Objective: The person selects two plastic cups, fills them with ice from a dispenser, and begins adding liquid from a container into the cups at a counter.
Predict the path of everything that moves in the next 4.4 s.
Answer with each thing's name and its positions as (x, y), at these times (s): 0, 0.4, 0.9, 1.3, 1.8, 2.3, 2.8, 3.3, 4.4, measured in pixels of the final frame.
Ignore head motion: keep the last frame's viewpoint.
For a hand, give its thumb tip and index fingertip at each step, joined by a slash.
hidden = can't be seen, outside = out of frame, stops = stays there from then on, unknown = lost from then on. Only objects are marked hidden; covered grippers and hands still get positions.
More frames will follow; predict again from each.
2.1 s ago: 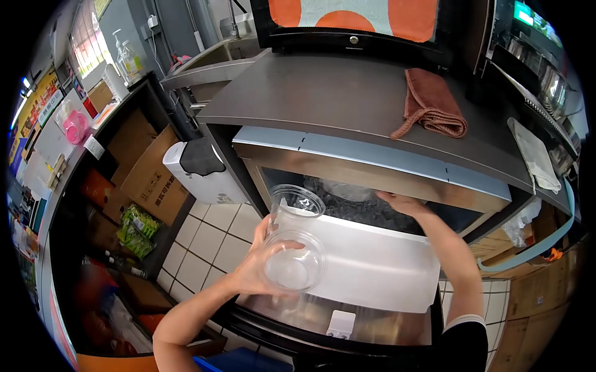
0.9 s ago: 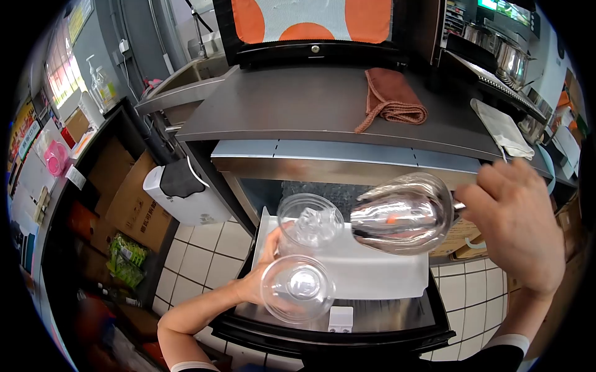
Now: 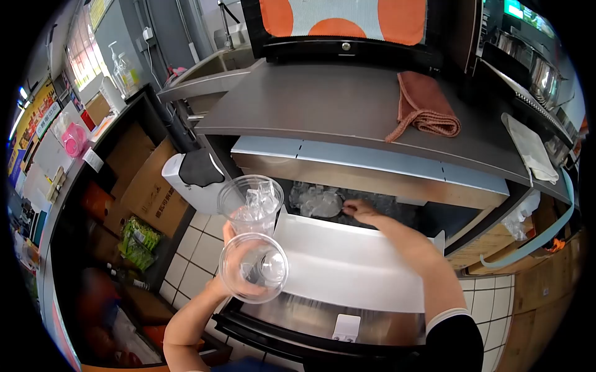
clear plastic cup: (251, 205) (277, 212) (308, 216) (306, 208) (303, 217) (271, 214) (265, 210) (286, 202) (302, 199)
clear plastic cup: (254, 268) (272, 270) (304, 284) (301, 268) (293, 276) (268, 275) (266, 265) (295, 249) (314, 241)
metal ice scoop: (321, 204) (378, 218) (361, 227) (367, 248) (414, 242) (362, 213) (335, 198) (379, 229) (318, 281)
left hand: (272, 290)/(264, 243) (280, 290)/(283, 249) (301, 304)/(312, 260) (305, 292)/(311, 244) (298, 297)/(307, 258) (282, 296)/(280, 255) (284, 285)/(274, 246) (299, 275)/(297, 235) (313, 252)/(306, 215)
right hand: (344, 210)/(345, 208) (419, 230)/(418, 222) (425, 227)/(423, 224) (430, 247)/(424, 233) (465, 256)/(463, 245) (368, 212)/(368, 210) (360, 204)/(361, 202) (429, 236)/(426, 231) (384, 291)/(382, 281)

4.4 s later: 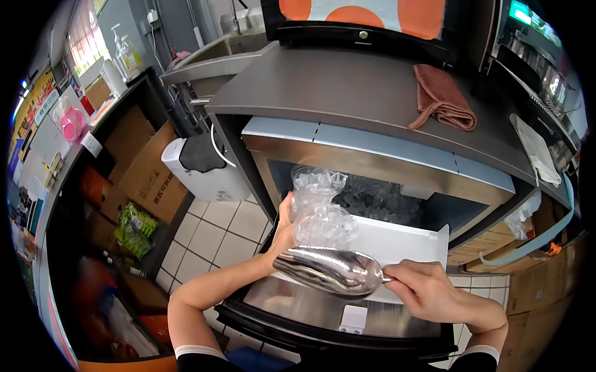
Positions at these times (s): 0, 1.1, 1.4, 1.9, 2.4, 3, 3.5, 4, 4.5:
clear plastic cup: (312, 186) (310, 188) (284, 200) (267, 198) (289, 191) (306, 187) (298, 192) (283, 194) (353, 8)
clear plastic cup: (323, 230) (313, 238) (284, 262) (277, 256) (296, 243) (315, 234) (295, 255) (204, 280) (270, 61)
metal ice scoop: (331, 271) (388, 207) (330, 179) hidden hidden hidden hidden hidden hidden
left hand: (322, 241)/(315, 202) (316, 266)/(310, 211) (287, 280)/(286, 230) (286, 278)/(275, 222) (302, 265)/(291, 209) (313, 260)/(312, 213) (296, 275)/(298, 225) (240, 270)/(249, 238) (301, 77)/(278, 63)
right hand: (397, 281)/(395, 271) (413, 209)/(411, 202) (350, 164)/(350, 159) (311, 158)/(312, 155) (320, 169)/(320, 162) (347, 225)/(351, 207) (331, 235)/(315, 185) (294, 259)/(274, 180) (336, 55)/(364, 38)

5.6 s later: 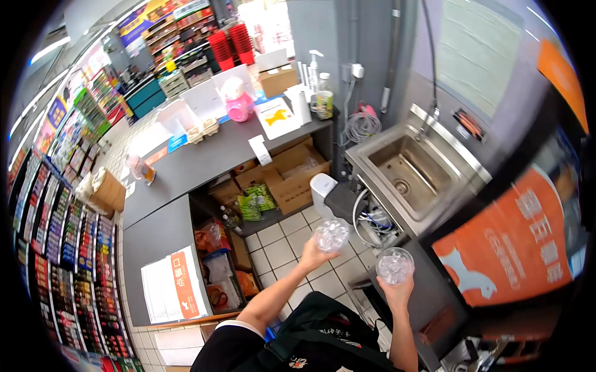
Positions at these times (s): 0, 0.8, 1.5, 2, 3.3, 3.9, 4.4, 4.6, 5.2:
clear plastic cup: (395, 267) (229, 137) stops
clear plastic cup: (332, 236) (206, 150) hidden hidden (209, 146) stops
fridge door with orange poster: (508, 237) (514, 249) (522, 265) (530, 264) (364, 156) stops
clear plastic bottle: hidden hidden hidden hidden (434, 226) (260, 159) (195, 158) (193, 156) (186, 162)
white bottle cap: hidden hidden hidden hidden (443, 203) (277, 143) (193, 121) (212, 106) (296, 153)
left hand: (339, 253)/(329, 231) (218, 156)/(209, 154) (277, 197)/(280, 188) (422, 220)/(430, 209) (434, 226)/(452, 189) (258, 180)/(253, 152) (178, 169)/(207, 157) (182, 168)/(200, 156) (189, 170)/(181, 158)
right hand: (379, 277)/(404, 258) (228, 147)/(237, 133) (445, 195)/(453, 194) (416, 261)/(422, 257) (411, 239)/(452, 227) (270, 140)/(285, 145) (192, 128)/(193, 118) (213, 116)/(206, 103) (293, 157)/(298, 146)

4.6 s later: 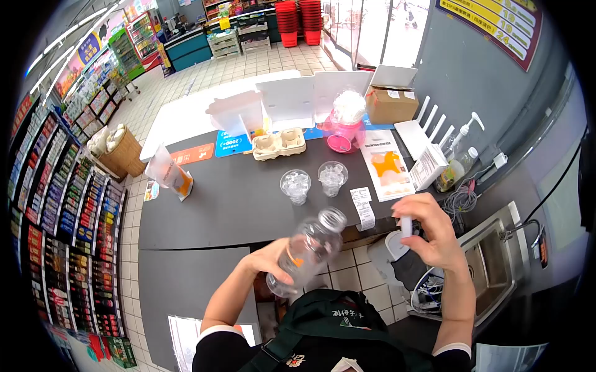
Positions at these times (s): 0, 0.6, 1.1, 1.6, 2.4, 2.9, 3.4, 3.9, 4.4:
clear plastic bottle: (305, 253) (261, 213) (263, 208) (263, 206) (263, 203) stops
white bottle cap: (406, 226) (436, 271) (433, 271) (430, 274) (425, 279) (421, 278) (419, 278) stops
left hand: (290, 283)/(313, 248) (266, 230)/(251, 200) (263, 227)/(251, 197) stops
right hand: (399, 244)/(397, 215) (432, 276)/(440, 263) (427, 276)/(435, 263) (425, 280)/(432, 268) (420, 284)/(428, 271) (417, 283)/(424, 272) (413, 284)/(421, 272) stops

